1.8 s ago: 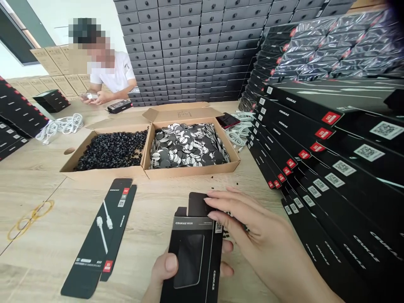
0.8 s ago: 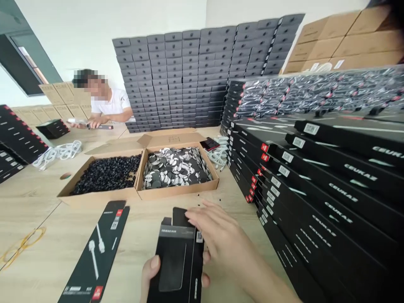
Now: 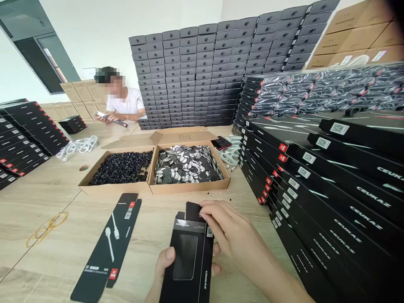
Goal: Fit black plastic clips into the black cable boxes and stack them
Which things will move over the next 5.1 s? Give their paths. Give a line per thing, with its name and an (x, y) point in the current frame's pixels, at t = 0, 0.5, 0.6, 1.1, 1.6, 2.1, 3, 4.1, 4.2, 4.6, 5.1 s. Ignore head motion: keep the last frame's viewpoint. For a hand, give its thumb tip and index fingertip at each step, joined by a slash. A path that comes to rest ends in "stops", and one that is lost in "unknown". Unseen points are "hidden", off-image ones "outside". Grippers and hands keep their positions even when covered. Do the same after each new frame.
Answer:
black cable box with window: (188, 259) (180, 256) (185, 255) (200, 272) (193, 255) (193, 248) outside outside outside outside outside
small black plastic clip: hidden hidden hidden hidden hidden hidden (173, 259) (181, 290) (176, 285) hidden hidden
left hand: (174, 241)/(205, 242) (161, 226)/(200, 220) (170, 230)/(204, 227) (200, 264)/(217, 237) (175, 217)/(175, 214) (181, 221)/(185, 216) outside/(120, 286) outside/(175, 277) outside/(175, 284) outside/(166, 273) outside/(173, 288)
right hand: (212, 214)/(201, 219) (231, 213)/(222, 218) (220, 206)/(212, 209) (191, 237)/(212, 254) (192, 237)/(190, 246) (195, 238)/(198, 247) (176, 267)/(177, 257) (178, 271)/(182, 267) (175, 277)/(179, 276) (173, 279)/(172, 285) (179, 288)/(185, 286)

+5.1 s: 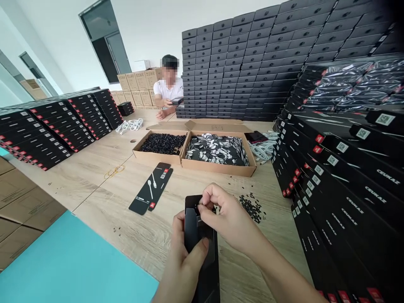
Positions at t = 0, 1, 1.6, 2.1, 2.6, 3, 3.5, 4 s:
black cable box with window: (203, 254) (218, 237) (210, 246) (201, 255) (219, 287) outside outside outside
right hand: (201, 206)/(205, 206) (210, 207)/(214, 208) (204, 209)/(201, 210) (212, 231)/(202, 215) (227, 254)/(221, 245) (226, 259)/(211, 245) (227, 263)/(218, 251) (228, 261)/(220, 256)

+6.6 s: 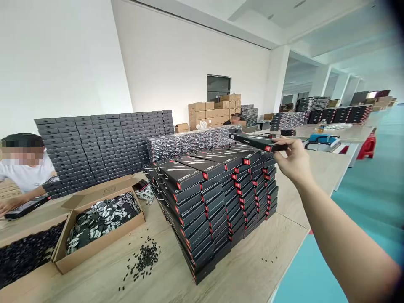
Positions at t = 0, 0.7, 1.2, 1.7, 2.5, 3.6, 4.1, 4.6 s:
right hand: (275, 151)/(277, 145) outside outside/(84, 294) outside (114, 300)/(122, 271) outside/(100, 299) (133, 272)/(126, 285) unknown

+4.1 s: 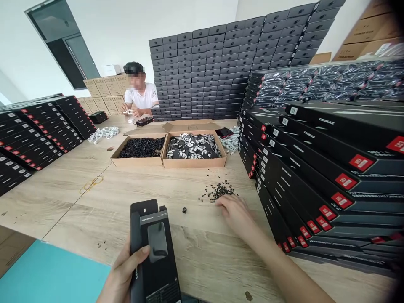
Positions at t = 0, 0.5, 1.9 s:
black cable box with window: (155, 257) (171, 243) (180, 237)
left hand: (154, 239)/(147, 223) (166, 234)/(157, 216) (181, 240)/(171, 209)

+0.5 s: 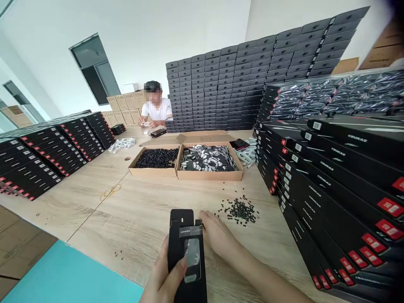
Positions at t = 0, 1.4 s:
black cable box with window: (187, 263) (198, 257)
left hand: (183, 251)/(173, 231) (199, 260)/(188, 225)

